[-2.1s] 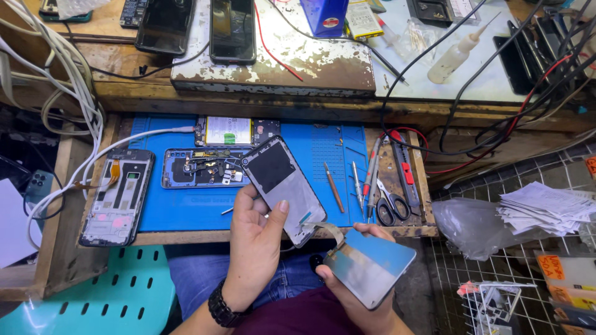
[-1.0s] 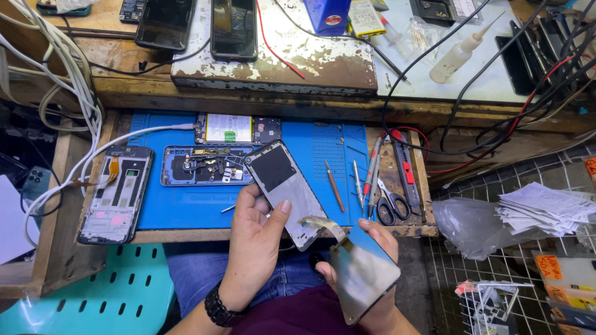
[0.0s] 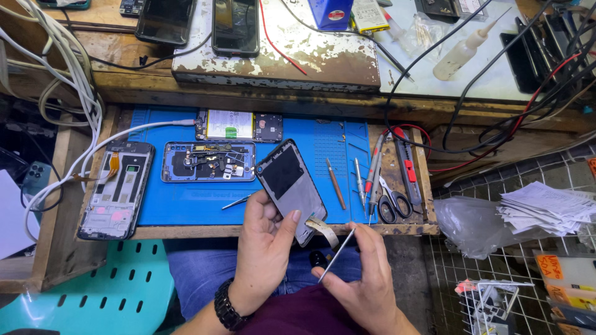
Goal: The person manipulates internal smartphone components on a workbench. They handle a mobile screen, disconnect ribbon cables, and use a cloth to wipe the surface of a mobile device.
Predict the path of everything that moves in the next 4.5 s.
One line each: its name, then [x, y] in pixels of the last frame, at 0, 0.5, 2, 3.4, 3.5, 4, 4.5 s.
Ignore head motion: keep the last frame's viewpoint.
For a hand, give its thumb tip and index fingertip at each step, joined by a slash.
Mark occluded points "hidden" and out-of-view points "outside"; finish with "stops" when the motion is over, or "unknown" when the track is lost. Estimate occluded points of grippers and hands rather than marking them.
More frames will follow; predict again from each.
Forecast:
phone display panel with ribbon cable: [337, 255] [346, 235] [326, 288] [375, 248] [375, 247] [364, 244] [352, 260]
grey phone midframe with black patch: [292, 192] [294, 195] [311, 208] [311, 202] [311, 203] [307, 200] [306, 202]
left hand: [296, 212]/[286, 190] [300, 222]/[288, 197] [310, 238]/[305, 211] [304, 233]/[294, 191] [305, 235]/[294, 193] [303, 235]/[291, 193] [300, 237]/[289, 195]
right hand: [317, 272]/[355, 224] [319, 267]/[356, 212] [311, 280]/[352, 249] [327, 267]/[371, 217] [326, 268]/[368, 218] [324, 273]/[361, 219] [320, 271]/[357, 225]

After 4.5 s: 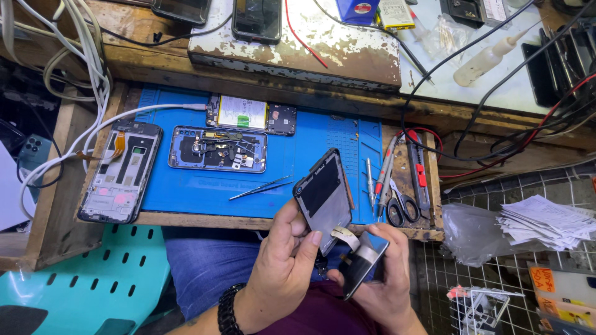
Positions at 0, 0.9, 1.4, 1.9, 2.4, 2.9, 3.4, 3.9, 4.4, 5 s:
phone display panel with ribbon cable: [364, 263] [388, 280] [383, 256] [381, 248] [368, 245] [339, 216] [315, 203] [313, 199] [312, 200] [328, 233]
grey phone midframe with black patch: [324, 200] [341, 208] [350, 213] [355, 215] [353, 221] [330, 208] hidden hidden hidden hidden
left hand: [316, 236]/[307, 191] [329, 250]/[324, 206] [332, 254]/[329, 218] [336, 253]/[335, 222] [332, 258]/[334, 223] [325, 257]/[313, 203] [304, 215]/[292, 185] [302, 209]/[294, 181] [300, 202]/[291, 179] [318, 235]/[326, 206]
right hand: [330, 271]/[373, 228] [329, 280]/[382, 231] [333, 269]/[380, 223] [338, 265]/[379, 219] [334, 264]/[376, 217] [325, 256]/[364, 205] [353, 244]/[360, 216] [347, 246]/[351, 225] [362, 238]/[354, 228] [357, 235]/[352, 220]

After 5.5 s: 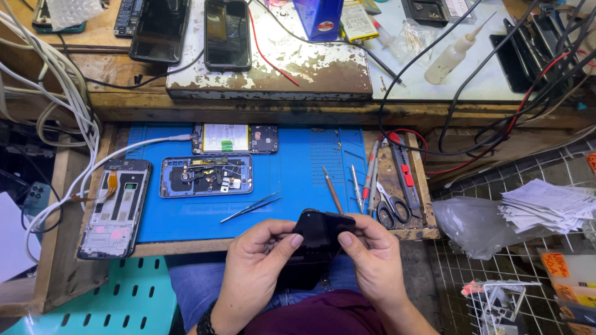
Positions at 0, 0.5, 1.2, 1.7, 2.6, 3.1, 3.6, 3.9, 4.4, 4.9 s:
phone display panel with ribbon cable: [315, 245] [318, 234] [317, 240] [316, 243] [302, 235] [303, 235] [304, 224] [315, 221] [310, 225] [305, 226]
grey phone midframe with black patch: hidden hidden [301, 258] [314, 246] hidden hidden hidden hidden hidden [304, 218]
left hand: [296, 239]/[300, 229] [329, 272]/[299, 227] [284, 249]/[315, 246] [294, 259]/[307, 249] [275, 267]/[271, 225] [272, 265]/[266, 231] [278, 251]/[245, 201] [276, 231]/[278, 214] [265, 229]/[262, 210] [259, 232]/[253, 209]
right hand: [345, 237]/[341, 221] [346, 233]/[341, 221] [352, 225]/[344, 208] [356, 218]/[347, 205] [336, 225]/[334, 208] [342, 214]/[334, 208] [359, 208]/[351, 204] [369, 207]/[360, 203] [360, 222]/[358, 206] [355, 225]/[355, 212]

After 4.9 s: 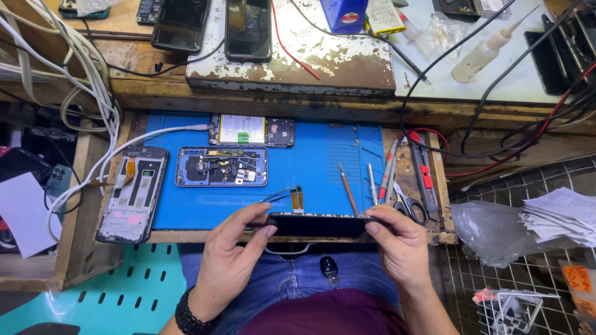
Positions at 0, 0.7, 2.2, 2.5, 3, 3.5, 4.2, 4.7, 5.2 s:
phone display panel with ribbon cable: [318, 226] [319, 232] hidden hidden hidden hidden [330, 248] [321, 224] [310, 204]
grey phone midframe with black patch: [318, 218] hidden [315, 227] [315, 231] [315, 239] [314, 245] hidden hidden hidden
left hand: [271, 231]/[266, 207] [286, 250]/[278, 206] [295, 244]/[310, 224] [291, 248]/[312, 233] [293, 249]/[314, 234] [286, 252]/[318, 236] [319, 297]/[322, 262] [309, 258]/[298, 204] [295, 234]/[287, 179]
right hand: [370, 228]/[371, 214] [366, 223]/[365, 208] [307, 292]/[312, 250] [311, 287]/[314, 238] [308, 263]/[315, 220] [327, 268]/[325, 229] [338, 252]/[354, 208] [363, 223]/[361, 202] [356, 195]/[358, 177]

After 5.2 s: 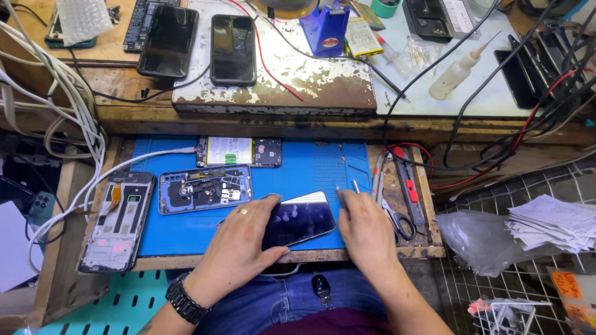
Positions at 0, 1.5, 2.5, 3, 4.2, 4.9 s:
phone display panel with ribbon cable: [298, 221] [312, 215] [312, 215] [312, 215] [309, 209] [301, 218]
metal tweezers: hidden [248, 206] [129, 170] [122, 172] stops
copper-handled craft knife: [342, 200] [373, 210] [376, 207] [381, 201] [371, 191] [375, 216]
left hand: [284, 252]/[274, 197] [245, 238]/[233, 215] [126, 182]/[112, 185] [275, 231]/[269, 205] [292, 232]/[293, 199] [246, 231]/[239, 231]
right hand: [343, 209]/[343, 192] [370, 213]/[373, 199] [368, 214]/[372, 200] [371, 212]/[375, 199] [373, 210]/[376, 201] [372, 215]/[375, 206]

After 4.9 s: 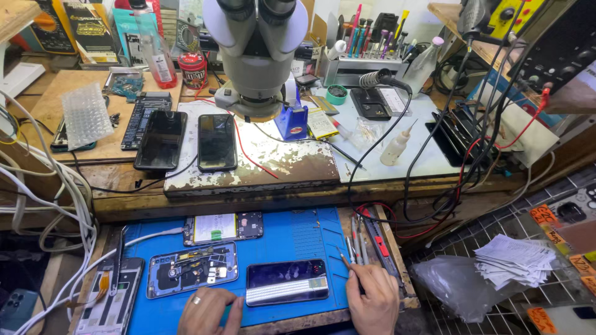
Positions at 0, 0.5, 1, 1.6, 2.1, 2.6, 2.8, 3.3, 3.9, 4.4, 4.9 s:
right hand: [351, 269]/[352, 260] [352, 274]/[354, 266] [352, 272]/[355, 265] [355, 272]/[356, 263] [352, 272]/[354, 264] [352, 272]/[354, 263] [352, 272]/[354, 263] [353, 272]/[352, 262] [328, 308]/[333, 285] [319, 332]/[324, 307] outside

